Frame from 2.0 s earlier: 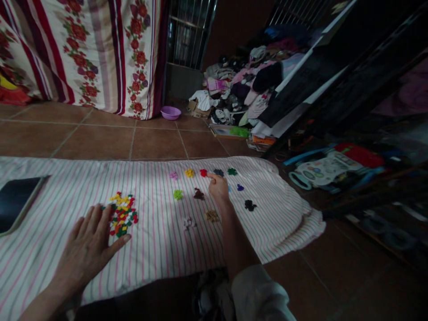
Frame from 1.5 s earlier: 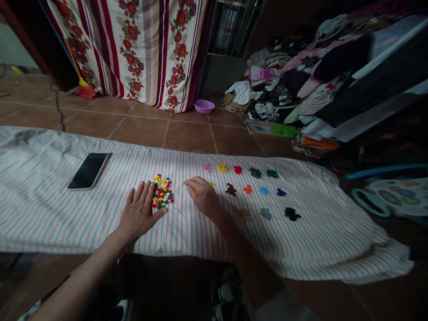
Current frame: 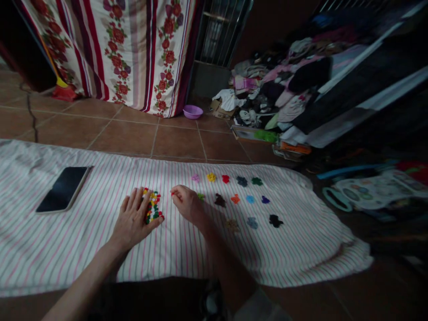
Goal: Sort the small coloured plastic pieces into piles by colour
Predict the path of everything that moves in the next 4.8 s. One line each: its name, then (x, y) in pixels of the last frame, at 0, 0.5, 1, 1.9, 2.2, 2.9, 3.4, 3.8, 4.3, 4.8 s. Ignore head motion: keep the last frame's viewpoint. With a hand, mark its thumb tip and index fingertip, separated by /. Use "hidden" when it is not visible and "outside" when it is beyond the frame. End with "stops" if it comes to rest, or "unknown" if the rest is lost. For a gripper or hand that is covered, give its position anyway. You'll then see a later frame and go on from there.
small red plastic piece: (173, 193) (231, 178) (230, 180) hidden hidden hidden hidden hidden hidden hidden
small yellow plastic piece: hidden hidden hidden hidden hidden hidden hidden (153, 191) (203, 169) (219, 179)
left hand: (161, 217)/(151, 192) (156, 214)/(159, 197) (155, 214)/(159, 195) (152, 212)/(146, 190) (142, 206)/(142, 188) (141, 206)/(142, 188) (141, 206)/(141, 189) stops
right hand: (177, 196)/(172, 195) (232, 181)/(230, 178) (236, 186)/(230, 178) (213, 178)/(208, 173) (175, 189)/(166, 189) (155, 194)/(150, 193) (156, 193)/(151, 194) (159, 191)/(152, 193) (205, 174)/(200, 169) (222, 183)/(217, 177)

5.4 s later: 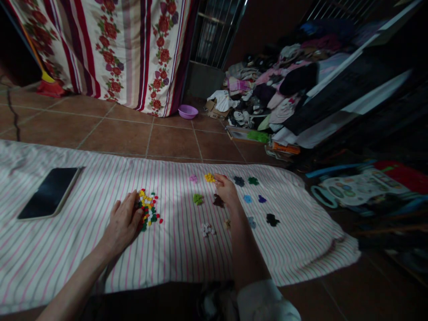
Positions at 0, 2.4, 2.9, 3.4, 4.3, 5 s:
small yellow plastic piece: hidden hidden hidden (149, 196) (213, 178) (214, 179)
right hand: (218, 183)/(213, 175) (152, 198)/(147, 198) (152, 198)/(149, 200) (152, 196)/(147, 198) (215, 179)/(212, 177) (218, 182)/(214, 178)

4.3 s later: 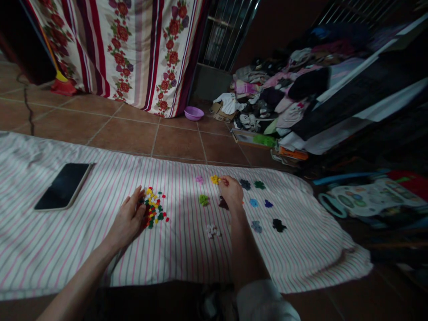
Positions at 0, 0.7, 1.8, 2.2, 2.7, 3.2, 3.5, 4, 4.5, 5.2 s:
small yellow plastic piece: hidden hidden hidden hidden hidden hidden (159, 196) (191, 179) (223, 182) (219, 183)
right hand: (221, 181)/(218, 179) (224, 184)/(220, 180) (164, 194)/(157, 190) (160, 196)/(148, 188) (159, 193)/(151, 193) (161, 197)/(155, 198) (162, 197)/(158, 197) (193, 183)/(190, 181) (227, 185)/(225, 183) (225, 186)/(221, 183)

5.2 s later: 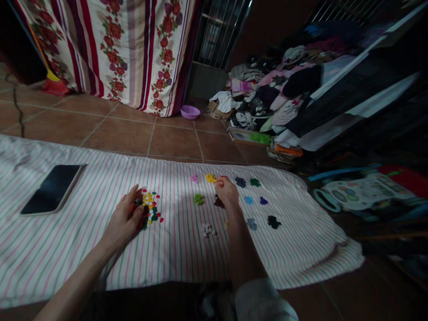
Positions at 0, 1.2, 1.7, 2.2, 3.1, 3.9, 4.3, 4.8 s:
small yellow plastic piece: hidden hidden hidden hidden hidden hidden (148, 194) (181, 175)
right hand: (220, 184)/(216, 181) (221, 187)/(212, 184) (208, 184)/(201, 182) (163, 191)/(153, 189) (152, 196)/(145, 198) (148, 196)/(146, 195) (149, 196)/(146, 197) (182, 179)/(178, 177)

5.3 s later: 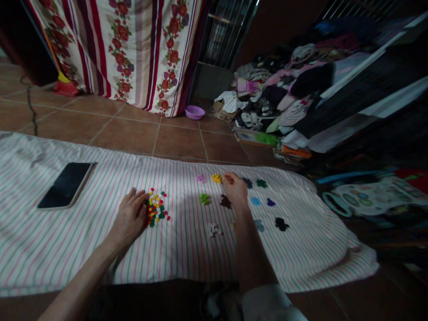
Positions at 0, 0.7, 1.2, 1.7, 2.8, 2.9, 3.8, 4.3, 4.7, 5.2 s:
right hand: (224, 178)/(221, 176) (226, 185)/(221, 179) (225, 185)/(220, 179) (225, 185)/(221, 179) (223, 185)/(219, 179) (223, 185)/(219, 179) (224, 184)/(219, 182) (218, 182)/(215, 183) (185, 186)/(179, 186) (154, 193)/(150, 193)

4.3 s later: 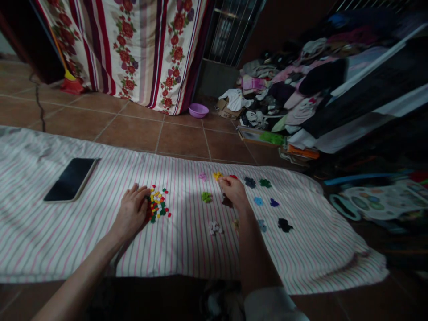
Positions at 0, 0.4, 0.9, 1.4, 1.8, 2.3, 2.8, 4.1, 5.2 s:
small yellow plastic piece: hidden hidden hidden hidden hidden (149, 188) (186, 173) (224, 176) hidden
right hand: (220, 180)/(217, 182) (187, 183)/(181, 183) (156, 189)/(152, 189) (155, 190)/(153, 190) (154, 191)/(151, 188) (152, 190)/(150, 190) (187, 176)/(186, 174) (227, 178)/(223, 175) (171, 194)/(162, 192)

